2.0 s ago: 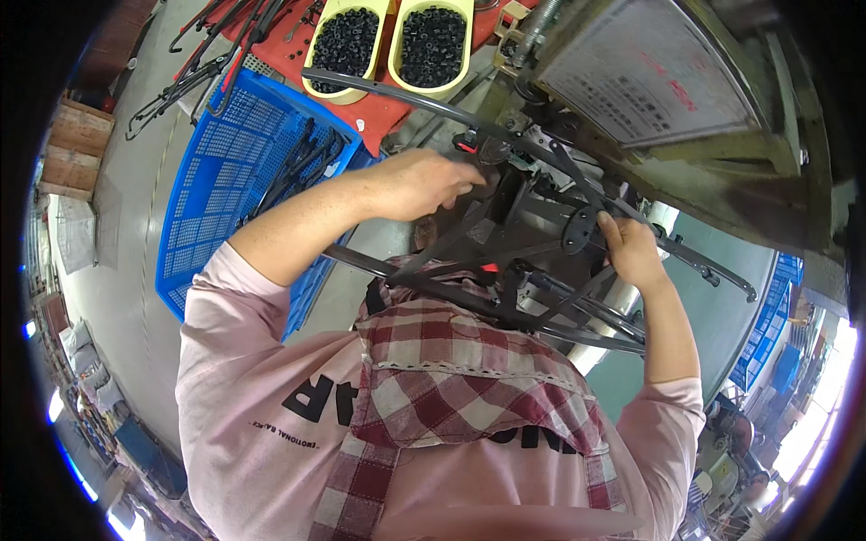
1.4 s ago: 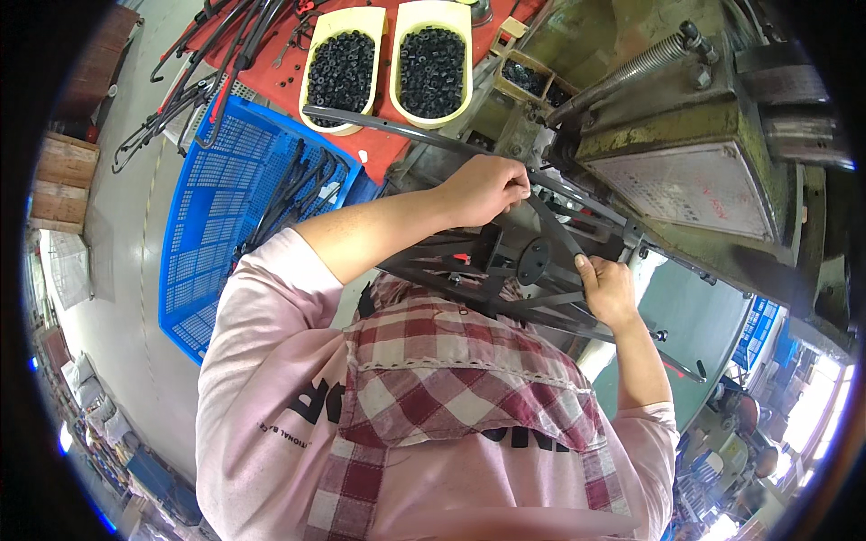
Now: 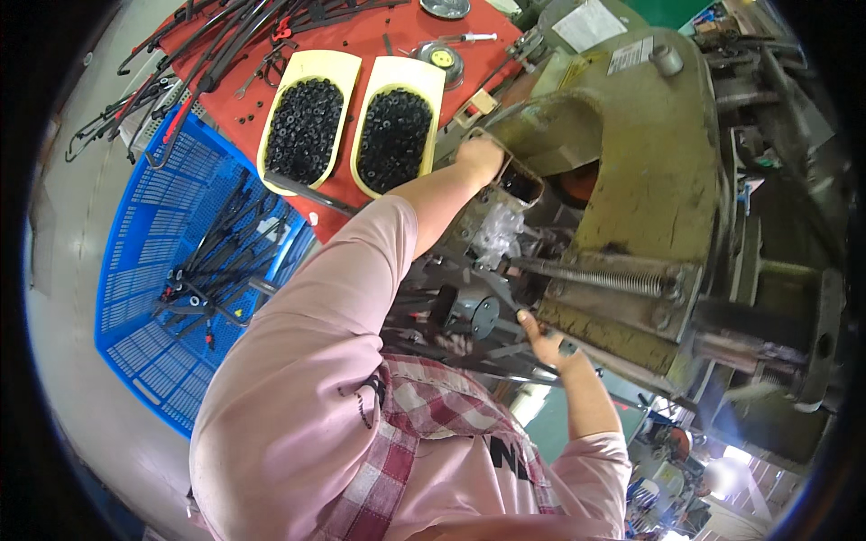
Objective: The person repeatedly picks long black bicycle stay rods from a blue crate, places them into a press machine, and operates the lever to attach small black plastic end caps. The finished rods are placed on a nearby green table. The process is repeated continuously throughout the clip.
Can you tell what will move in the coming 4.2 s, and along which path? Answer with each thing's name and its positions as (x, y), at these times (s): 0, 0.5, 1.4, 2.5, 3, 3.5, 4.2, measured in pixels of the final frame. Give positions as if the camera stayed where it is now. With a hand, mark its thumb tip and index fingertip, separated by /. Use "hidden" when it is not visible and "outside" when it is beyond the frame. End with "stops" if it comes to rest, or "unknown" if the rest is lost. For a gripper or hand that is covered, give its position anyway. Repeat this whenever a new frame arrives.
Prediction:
black folding metal frame with red clip: (474, 314) (478, 327) (495, 334) (530, 353) (542, 353) (540, 351) (534, 336)
left hand: (493, 156)/(491, 155) (511, 158)/(508, 152) (431, 283)/(410, 261) (467, 277)/(464, 240) (505, 266)/(525, 242) (488, 259)/(508, 235) (495, 266)/(484, 248)
right hand: (523, 316)/(543, 303) (526, 328)/(532, 319) (541, 338)/(550, 351) (575, 366)/(583, 379) (586, 359)/(588, 377) (584, 353)/(587, 373) (575, 342)/(580, 362)

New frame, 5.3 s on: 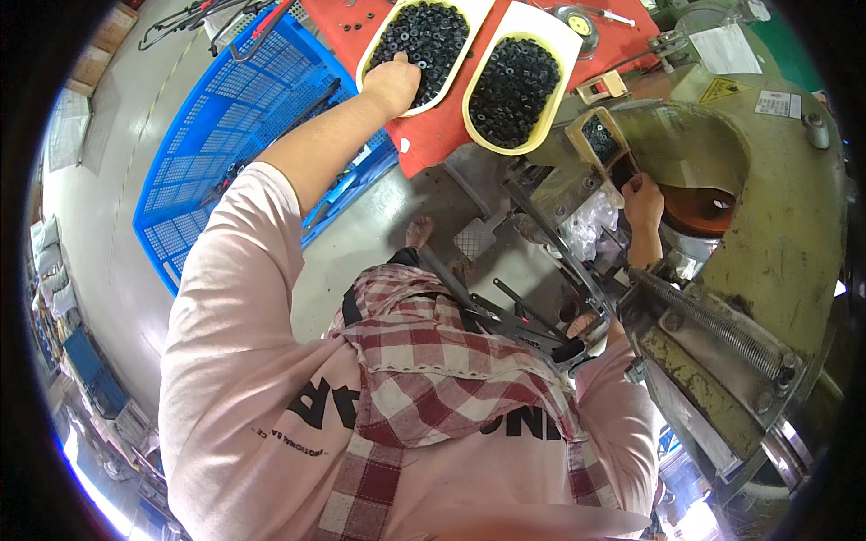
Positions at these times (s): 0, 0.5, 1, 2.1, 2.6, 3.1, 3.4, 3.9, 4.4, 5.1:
black folding metal frame with red clip: (548, 325) (548, 325) (548, 325) (555, 339) (563, 367) (566, 358) (558, 346) (558, 366) (576, 328) (586, 335)
left hand: (403, 87)/(403, 82) (496, 167)/(503, 156) (570, 250)/(566, 231) (510, 258)/(512, 260) (578, 238)/(570, 229) (570, 235)/(576, 210) (483, 317)/(470, 299) (511, 349)/(500, 328) (553, 245)/(554, 244) (570, 225)/(572, 216)
right hand: (627, 186)/(631, 183) (620, 171)/(625, 163) (617, 164)/(631, 172) (641, 247)/(651, 246) (607, 282)/(623, 269) (573, 233)/(582, 215) (578, 232)/(583, 223) (571, 229)/(576, 226) (588, 255)/(582, 234) (591, 249)/(589, 236)

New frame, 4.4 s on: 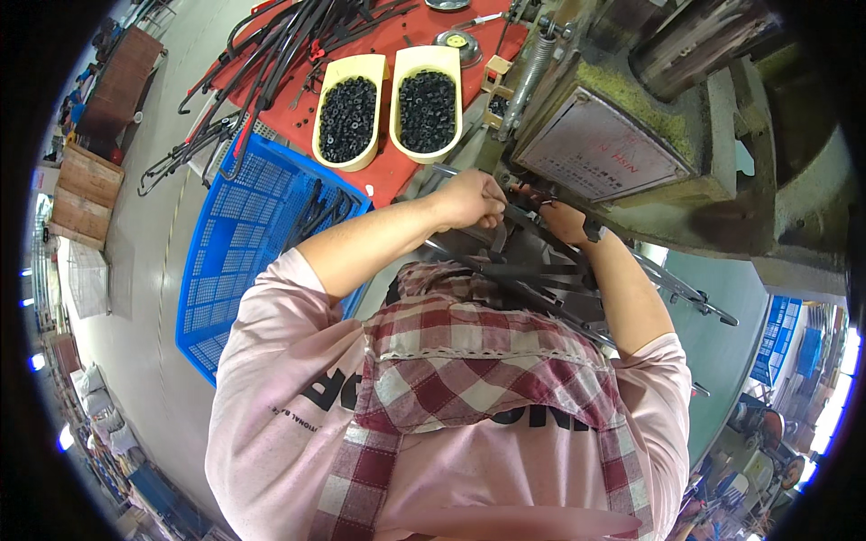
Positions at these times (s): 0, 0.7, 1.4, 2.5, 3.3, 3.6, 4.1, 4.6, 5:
black folding metal frame with red clip: (555, 264) (568, 262) (584, 283) (579, 277) (591, 276) (593, 281) (697, 302) (712, 255) (712, 255)
left hand: (502, 210)/(504, 209) (505, 186)/(506, 180) (505, 189)/(505, 185) (518, 193)/(506, 226) (533, 205)/(520, 232) (491, 293)/(457, 289) (592, 347)/(585, 325) (501, 292)/(488, 293) (413, 248)/(407, 257)
right hand: (546, 208)/(534, 195) (545, 201)/(539, 193) (554, 331)/(550, 310) (548, 337)/(566, 328) (558, 332)/(566, 320) (561, 332)/(567, 316) (689, 349)/(694, 336) (601, 157)/(605, 151) (557, 135)/(558, 131)

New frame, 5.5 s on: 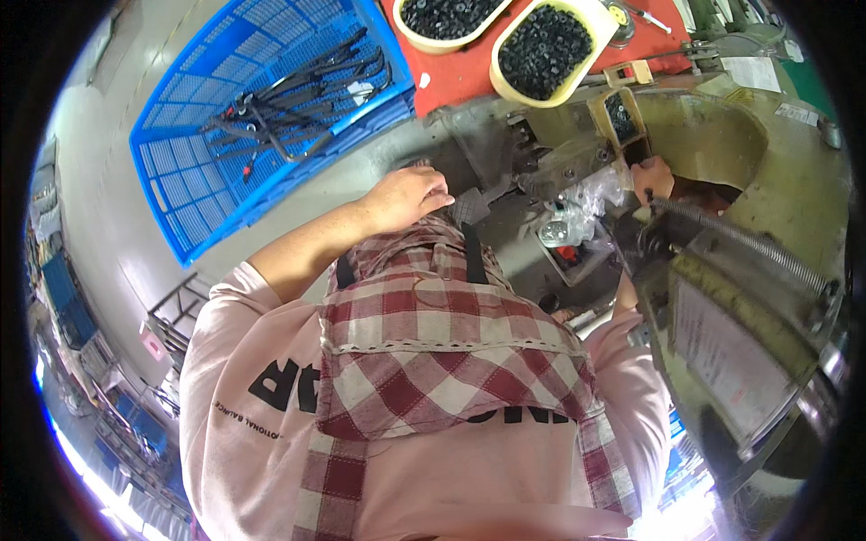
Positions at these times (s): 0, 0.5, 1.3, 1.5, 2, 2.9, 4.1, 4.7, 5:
long black hooked rod assembly: (264, 131) (264, 131) (264, 131) (264, 131) (264, 131) (264, 131) (311, 261) (401, 296) (499, 353)
left hand: (450, 202)/(438, 197) (416, 288)/(409, 281) (427, 277)/(419, 267) (399, 263)/(392, 256) (395, 276)/(386, 268) (308, 211)/(308, 211) (275, 173)/(278, 188) (346, 276)/(348, 272) (460, 332)/(474, 310)
right hand: (632, 162)/(640, 162) (634, 131)/(642, 129) (550, 198)/(554, 189) (542, 154)/(540, 140) (538, 161)/(547, 153) (373, 173)/(375, 166) (409, 303)/(416, 286) (465, 324)/(454, 311) (563, 415)/(571, 401)

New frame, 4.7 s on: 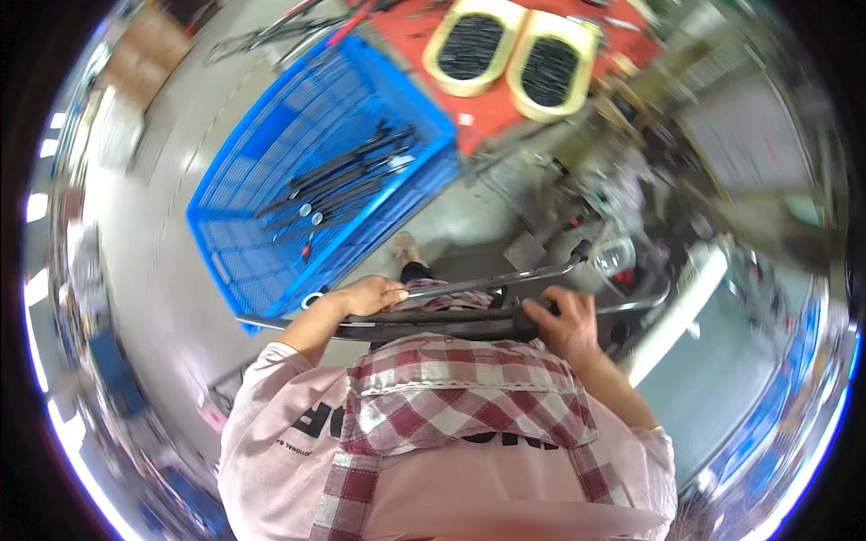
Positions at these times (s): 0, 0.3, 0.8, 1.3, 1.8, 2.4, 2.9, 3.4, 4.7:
long black hooked rod assembly: (467, 319) (602, 366) (600, 296) (602, 232) (631, 208) (615, 201) (617, 225) (664, 247) (664, 247)
black folding metal frame with red clip: hidden (631, 447) (631, 447) (631, 447) (631, 447) (631, 447) (631, 447) (657, 471) (634, 446)
left hand: (406, 297)/(407, 298) (535, 336)/(546, 315) (557, 279)/(566, 268) (552, 200)/(542, 180) (626, 178)/(621, 172) (606, 199)/(595, 178) (518, 94)/(524, 90) (514, 98)/(515, 95) (538, 91)/(532, 86)
right hand: (540, 323)/(525, 306) (667, 403)/(673, 380) (649, 376)/(663, 363) (683, 334)/(691, 326) (713, 334)/(734, 306) (705, 300)/(719, 283) (688, 319)/(703, 307) (661, 429)/(670, 428) (636, 460)/(630, 467)

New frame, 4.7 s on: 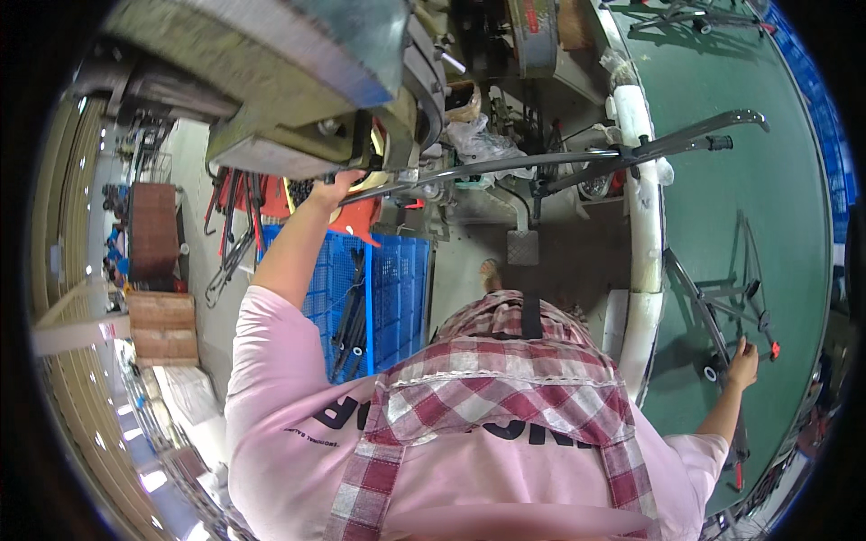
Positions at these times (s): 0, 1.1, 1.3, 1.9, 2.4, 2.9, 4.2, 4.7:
black folding metal frame with red clip: (724, 325) (712, 334) (722, 339) (624, 348) (568, 337) (501, 339) (450, 270) (380, 250)
left hand: (357, 172)/(356, 170) (393, 196)/(385, 195) (528, 237)/(528, 217) (584, 288)/(556, 293) (528, 310)/(516, 279) (511, 268)/(485, 233) (433, 245)/(427, 248) (426, 182)/(420, 179)
right hand: (739, 333)/(742, 342) (680, 400)/(689, 383) (680, 398)/(698, 373) (644, 383)/(653, 347) (624, 311)/(659, 313) (602, 311)/(638, 318) (534, 221)/(565, 238) (486, 204)/(522, 224)

